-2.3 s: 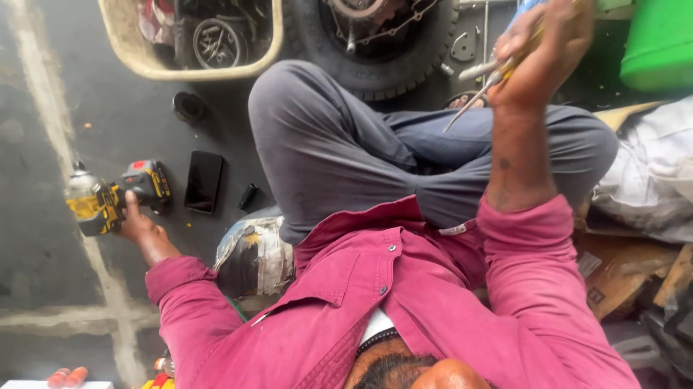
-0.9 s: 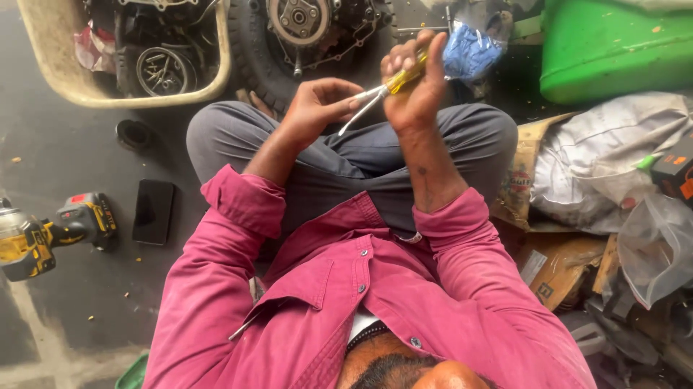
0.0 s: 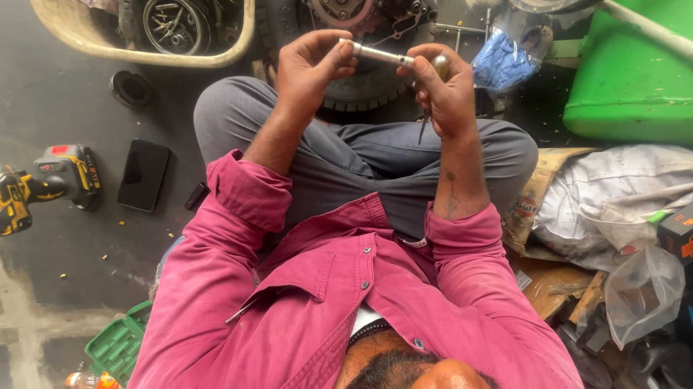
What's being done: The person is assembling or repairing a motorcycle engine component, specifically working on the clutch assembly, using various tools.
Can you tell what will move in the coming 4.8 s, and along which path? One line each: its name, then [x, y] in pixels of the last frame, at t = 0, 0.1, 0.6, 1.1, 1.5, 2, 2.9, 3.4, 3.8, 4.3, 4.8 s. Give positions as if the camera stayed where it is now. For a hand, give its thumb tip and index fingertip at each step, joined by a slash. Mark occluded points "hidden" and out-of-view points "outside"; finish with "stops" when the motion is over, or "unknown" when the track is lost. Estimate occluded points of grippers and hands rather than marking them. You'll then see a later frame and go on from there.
yellow-handled screwdriver: [432, 92] [431, 92] [432, 73] [426, 75] [423, 76] [422, 71] [450, 45] [444, 37] [436, 36] [429, 43] [438, 30]
silver tubular socket spanner: [377, 54] [376, 52] [333, 9] [362, 5] [369, 2] [373, 2] [378, 0] [375, 4] outside stops
left hand: [350, 49]/[351, 37] [347, 45]/[348, 34] [327, 22]/[317, 4] [353, 20]/[348, 3] [357, 23]/[363, 5] [363, 24]/[368, 3] [374, 25]/[375, 7] [377, 28]/[375, 6] [374, 33]/[380, 9] [380, 30]/[382, 9] [386, 39]/[386, 17]
right hand: [419, 60]/[414, 55] [417, 57]/[412, 52] [413, 55]/[415, 51] [409, 57]/[411, 53] [406, 60]/[409, 56] [407, 59]/[411, 49] [502, 53]/[494, 41] [497, 41]/[487, 30] [466, 30]/[458, 27] [449, 34]/[442, 33] [453, 18]/[441, 18]

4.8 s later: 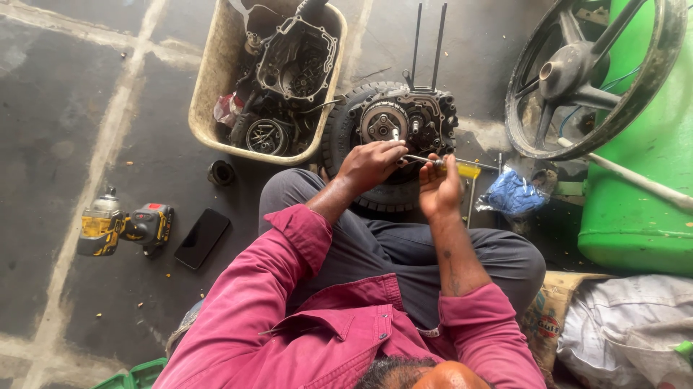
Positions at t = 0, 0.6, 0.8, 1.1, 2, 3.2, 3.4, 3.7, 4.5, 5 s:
yellow-handled screwdriver: [443, 164] [448, 156] [453, 141] [448, 125] [459, 130] [388, 113] [379, 123] [379, 128] [453, 143] [453, 128]
silver tubular socket spanner: [395, 138] [401, 137] [404, 136] hidden hidden hidden hidden hidden [412, 143] hidden
left hand: [404, 161]/[405, 148] [405, 155]/[410, 140] [405, 153]/[410, 137] [405, 154]/[410, 136] [410, 150]/[422, 112] [412, 154]/[419, 121] [409, 149]/[425, 118] [413, 149]/[425, 120] [404, 153]/[416, 106] [410, 150]/[414, 109]
right hand: [453, 158]/[444, 157] [456, 149]/[444, 147] [460, 133]/[447, 129] [438, 123]/[423, 123] [451, 122]/[432, 121] [392, 117]/[394, 130] [377, 129]/[386, 137] [380, 139]/[390, 142] [455, 133]/[438, 138] [455, 122]/[435, 130]

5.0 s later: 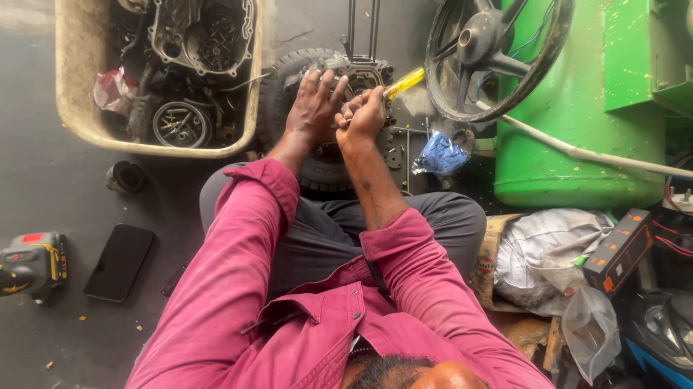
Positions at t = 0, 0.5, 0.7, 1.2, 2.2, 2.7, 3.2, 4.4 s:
yellow-handled screwdriver: [386, 94] [385, 83] [384, 78] [353, 67] [433, 86] [394, 149] hidden hidden
left hand: [340, 117]/[343, 72] [345, 125]/[342, 72] [344, 127]/[338, 74] [334, 115]/[335, 87] [326, 116]/[350, 81] [327, 125]/[338, 78] stops
right hand: [387, 88]/[368, 96] [382, 77]/[365, 91] [376, 73]/[362, 90] [345, 71]/[343, 93] [420, 98]/[420, 115] [391, 153]/[392, 166] [402, 150]/[402, 148] [416, 143]/[420, 140]

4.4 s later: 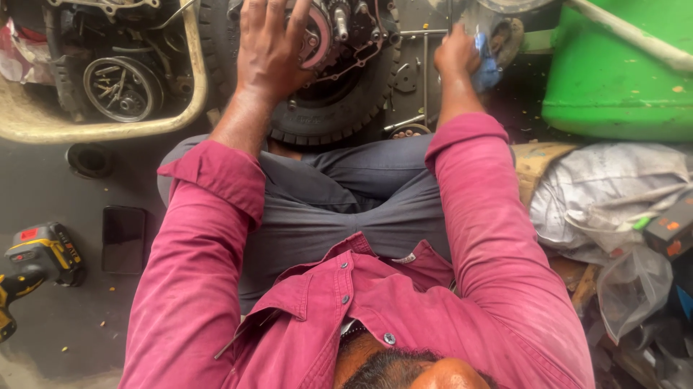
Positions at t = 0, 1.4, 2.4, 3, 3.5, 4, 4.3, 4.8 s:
T-handle wrench with dark grip: hidden [378, 111] [329, 137] [258, 173] [262, 168] [264, 155] [263, 142] [277, 148]
clear plastic bag with blue contents: [484, 59] [460, 57] stops
left hand: [305, 61]/outside [374, 126]/[371, 118] [322, 58]/outside [317, 47]/outside [310, 47]/[307, 5] [308, 49]/[305, 6] [306, 52]/[311, 17] [315, 59]/[325, 17]
right hand: [443, 51]/[450, 44] [376, 167]/[392, 134] [354, 155]/[372, 151] [254, 201]/[239, 191] [230, 232]/[249, 187] [246, 199]/[266, 180] [244, 229]/[261, 216] [275, 226]/[253, 212]

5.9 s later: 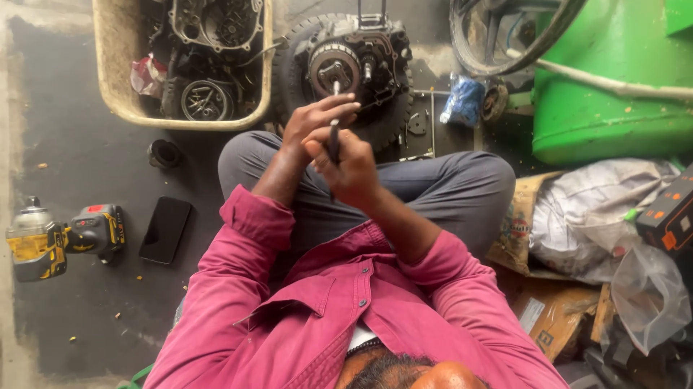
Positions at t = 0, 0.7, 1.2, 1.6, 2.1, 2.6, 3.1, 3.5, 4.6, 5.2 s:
T-handle wrench with dark grip: [336, 117] [330, 117] [328, 119] [327, 116] [345, 109] [335, 111] [327, 116] [327, 117] [332, 117] [351, 117]
left hand: [345, 120]/[353, 95] [333, 116]/[333, 98] [331, 114]/[333, 97] [327, 109]/[332, 85] [333, 104]/[364, 59] [320, 83]/[356, 60] [327, 95]/[354, 65] [326, 91]/[349, 64] [332, 96]/[350, 55] [335, 99]/[325, 81]
right hand: [310, 145]/[311, 141] [310, 145]/[308, 143] [316, 140]/[308, 139] [314, 138]/[318, 121] [319, 128]/[322, 116] [291, 147]/[326, 113] [293, 151]/[297, 141] [289, 158]/[291, 127] [299, 162]/[302, 147] [349, 151]/[338, 144]

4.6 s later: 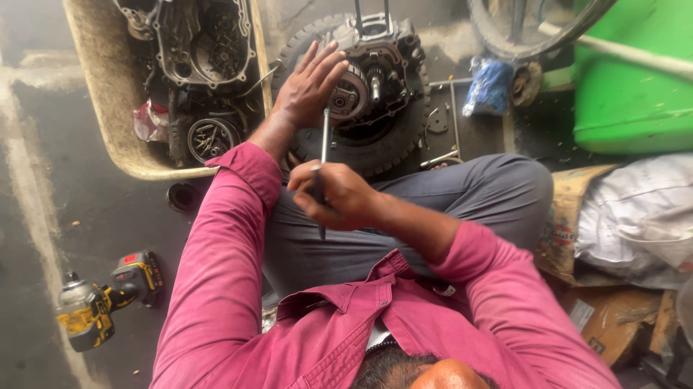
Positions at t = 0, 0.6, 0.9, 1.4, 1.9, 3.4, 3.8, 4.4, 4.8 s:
T-handle wrench with dark grip: [324, 151] [347, 140] [356, 132] [343, 151] [340, 137] [361, 153] [363, 159] [370, 154] [376, 149]
round metal clutch assembly: [342, 95] [342, 95] [342, 95] [330, 136] [331, 103] [356, 81] stops
left hand: [334, 101]/[344, 58] [335, 110]/[322, 91] [355, 126]/[373, 133] [359, 137]/[374, 137] [355, 129]/[369, 135] [346, 75]/[355, 40] [373, 93]/[373, 53] [375, 88]/[369, 47] [379, 83]/[360, 40]
right hand: [297, 203]/[296, 190] [350, 176]/[339, 168] [370, 163]/[357, 156] [350, 231]/[362, 182] [336, 214]/[341, 195] [354, 179]/[354, 203] [372, 180]/[366, 208] [384, 171]/[387, 200] [378, 183]/[387, 202]

